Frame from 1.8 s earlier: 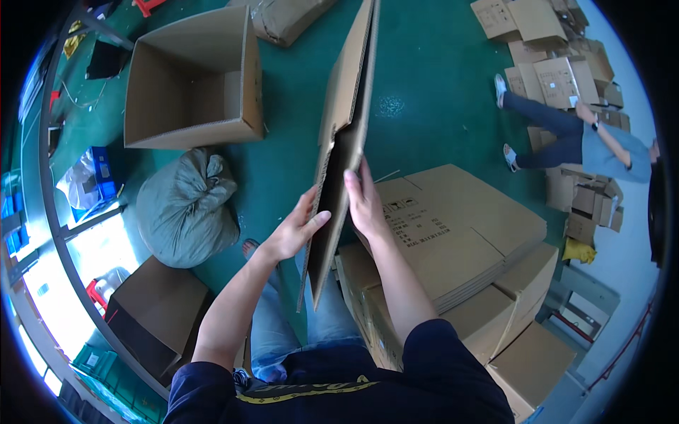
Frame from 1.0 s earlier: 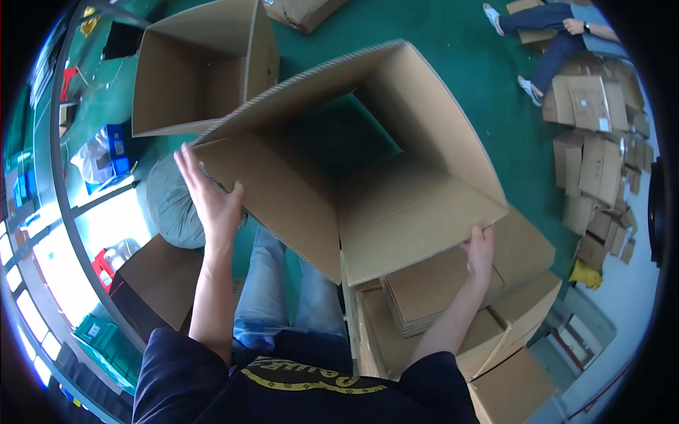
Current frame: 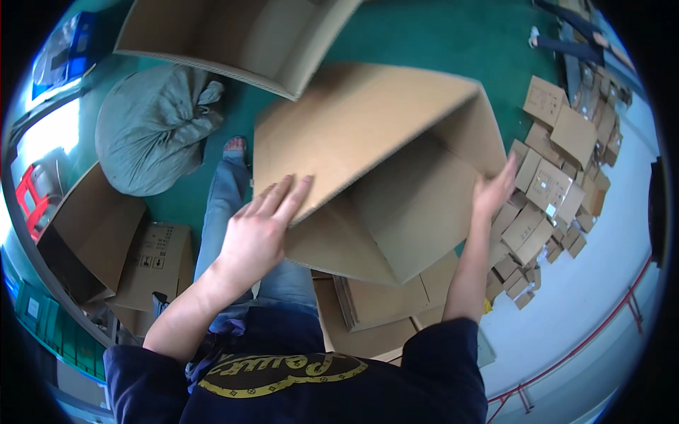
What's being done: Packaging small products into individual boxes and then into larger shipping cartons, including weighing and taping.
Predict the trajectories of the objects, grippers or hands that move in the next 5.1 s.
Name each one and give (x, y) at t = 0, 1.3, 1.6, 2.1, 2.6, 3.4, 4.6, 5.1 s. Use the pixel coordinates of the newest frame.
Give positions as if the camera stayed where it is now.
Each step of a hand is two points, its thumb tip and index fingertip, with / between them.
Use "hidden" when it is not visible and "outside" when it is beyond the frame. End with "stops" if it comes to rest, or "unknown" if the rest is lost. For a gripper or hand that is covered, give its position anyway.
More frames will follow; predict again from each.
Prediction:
brown cardboard shipping carton: (373, 170) (412, 156) (375, 123) (390, 136) (378, 132) (307, 100) (304, 129) (354, 106)
left hand: (278, 226)/(308, 177) (375, 134)/(374, 112) (331, 48)/(320, 38) (386, 130)/(396, 110) (381, 151)/(384, 136) unknown
right hand: (488, 176)/(514, 161) (457, 206)/(464, 191) (402, 151)/(419, 142) (405, 146)/(419, 136) (390, 129)/(402, 121) (390, 125)/(408, 131) (376, 146)/(397, 145) (332, 151)/(349, 140)

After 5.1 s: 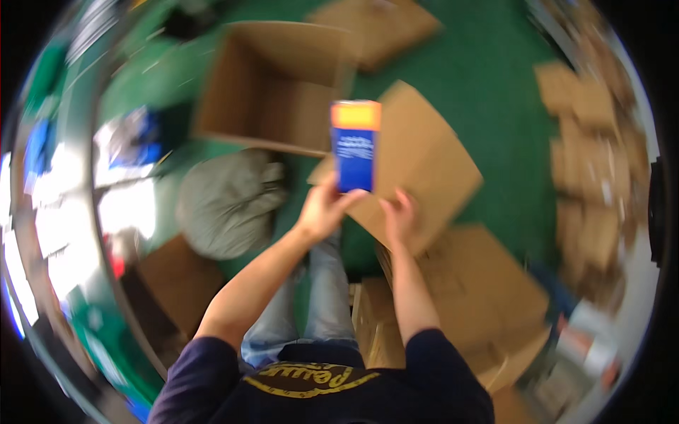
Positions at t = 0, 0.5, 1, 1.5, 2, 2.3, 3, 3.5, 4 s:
brown cardboard shipping carton: (403, 164) (407, 177) (407, 177) (411, 194) (403, 200) stops
blue and orange tape dispenser: (355, 146) (435, 188) (448, 188) (464, 208) (475, 193) (478, 185) (460, 171) (451, 167) (450, 176)
left hand: (372, 193)/(368, 179) (398, 203)/(397, 192) (392, 211)/(405, 198) (374, 213)/(378, 177) (395, 203)/(404, 174) (433, 172)/(433, 148) (457, 146)/(454, 146) (454, 158)/(447, 168) (445, 168)/(450, 177)
right hand: (393, 202)/(405, 192) (404, 212)/(424, 203) (423, 199)/(448, 207) (447, 220)/(454, 214) (450, 204)/(461, 195) (442, 207)/(458, 203) (427, 200)/(455, 196) (423, 196)/(455, 188) (423, 201)/(450, 196)

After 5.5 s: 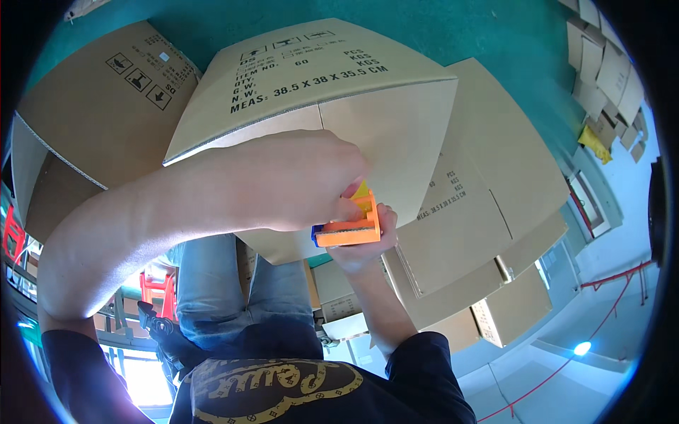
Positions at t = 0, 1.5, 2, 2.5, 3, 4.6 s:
brown cardboard shipping carton: (318, 125) (318, 125) (318, 125) (318, 125) (318, 125) (338, 181)
blue and orange tape dispenser: (348, 220) (353, 206) (339, 198) (345, 189) (348, 193) (334, 235)
left hand: (346, 213)/(333, 195) (339, 166)/(334, 153) (326, 148)/(322, 141) (288, 11)/(284, 10) (283, 21)/(276, 28) (352, 83)/(355, 57)
right hand: (323, 219)/(365, 212) (329, 221)/(372, 191) (327, 216)/(373, 180) (329, 220)/(374, 178) (337, 225)/(377, 182) (332, 257)/(360, 226)

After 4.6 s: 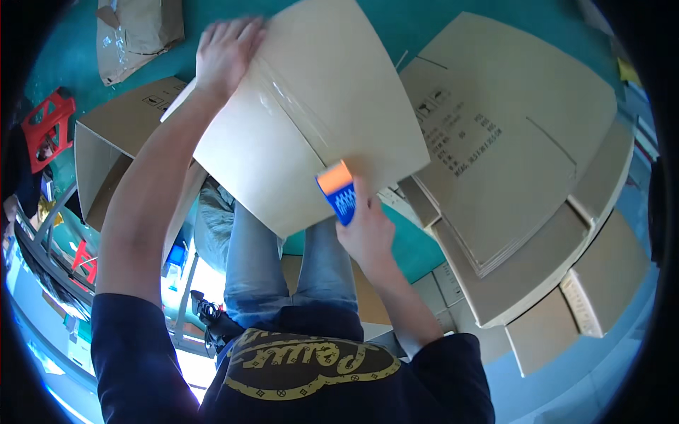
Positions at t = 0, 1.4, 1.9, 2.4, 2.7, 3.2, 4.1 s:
brown cardboard shipping carton: (302, 117) (341, 162) (341, 167) (348, 160) (316, 131) (305, 123) (309, 118)
blue and orange tape dispenser: (337, 191) (367, 233) (342, 208) (385, 189) (374, 173) (350, 158) (295, 257)
left hand: (273, 37)/(269, 22) (343, 125)/(346, 100) (346, 126)/(348, 101) (349, 129)/(347, 103) (371, 132)/(374, 108) (264, 64)/(239, 43) (259, 304)/(272, 278)
right hand: (345, 220)/(361, 174) (371, 253)/(384, 221) (352, 227)/(352, 193) (368, 184)/(393, 195) (376, 174)/(389, 183) (325, 175)/(376, 135) (318, 245)/(269, 259)

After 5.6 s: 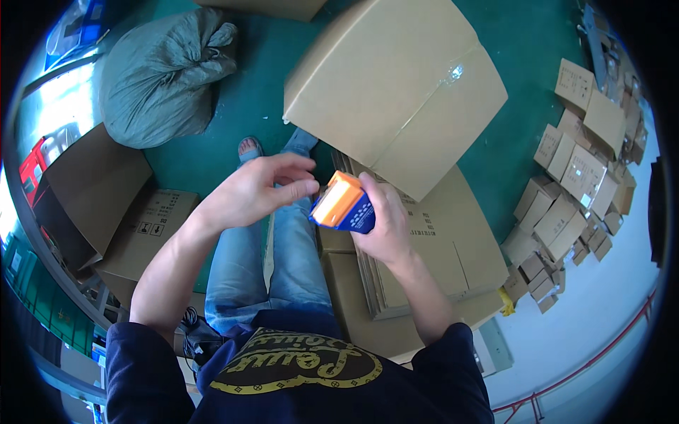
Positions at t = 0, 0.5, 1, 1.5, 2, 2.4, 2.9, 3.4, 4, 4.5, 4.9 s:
brown cardboard shipping carton: (401, 90) (401, 90) (401, 90) (401, 90) (393, 111) (383, 120) (382, 120) (380, 124) (383, 122) (398, 98) (380, 97)
blue and orange tape dispenser: (345, 204) (340, 209) (377, 200) (376, 193) (367, 184) (419, 212) (433, 213) (431, 213) (419, 206) (464, 174) (455, 167)
left hand: (314, 188)/(316, 180) (320, 203)/(323, 196) (255, 133)/(262, 135) (270, 114)/(273, 110) (316, 88)/(315, 64) (318, 87)/(323, 61) (315, 89)/(322, 64) (311, 90)/(319, 64) (314, 89)/(323, 61) (306, 93)/(299, 59) (327, 110)/(354, 102)
right hand: (349, 211)/(361, 175) (351, 215)/(350, 189) (388, 219)/(390, 180) (386, 210)/(396, 175) (376, 205)/(392, 171) (421, 227)/(427, 201) (433, 226)/(438, 205) (432, 226)/(436, 208) (429, 221)/(428, 191) (448, 188)/(473, 187) (436, 166)/(460, 183)

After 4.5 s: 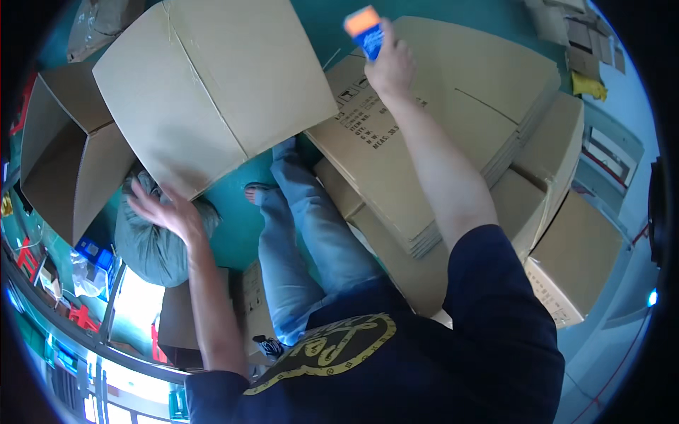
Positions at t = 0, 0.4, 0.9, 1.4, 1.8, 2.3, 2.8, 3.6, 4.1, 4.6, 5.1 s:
brown cardboard shipping carton: (214, 90) (209, 108) (238, 98) (242, 103) (238, 74) (216, 82) (201, 52) stops
blue and orange tape dispenser: (366, 33) (342, 42) (360, 45) (359, 43) (366, 35) (351, 45) (336, 44) (153, 27) (151, 31) (148, 25) outside
left hand: (163, 189)/(138, 187) (204, 157)/(216, 123) (295, 126)/(312, 111) (288, 150)/(304, 138) (217, 157)/(219, 138) (139, 192)/(155, 175) (121, 187)/(129, 183) (88, 39)/(104, 39) (97, 38)/(110, 36) (113, 39)/(119, 41) (94, 57)/(96, 61)
right hand: (373, 61)/(391, 30) (327, 65)/(367, 46) (339, 63)/(376, 46) (349, 61)/(384, 49) (345, 55)/(381, 46) (331, 59)/(369, 49) (325, 65)/(348, 30) (185, 30)/outside (173, 37)/(141, 4) (175, 21)/outside outside

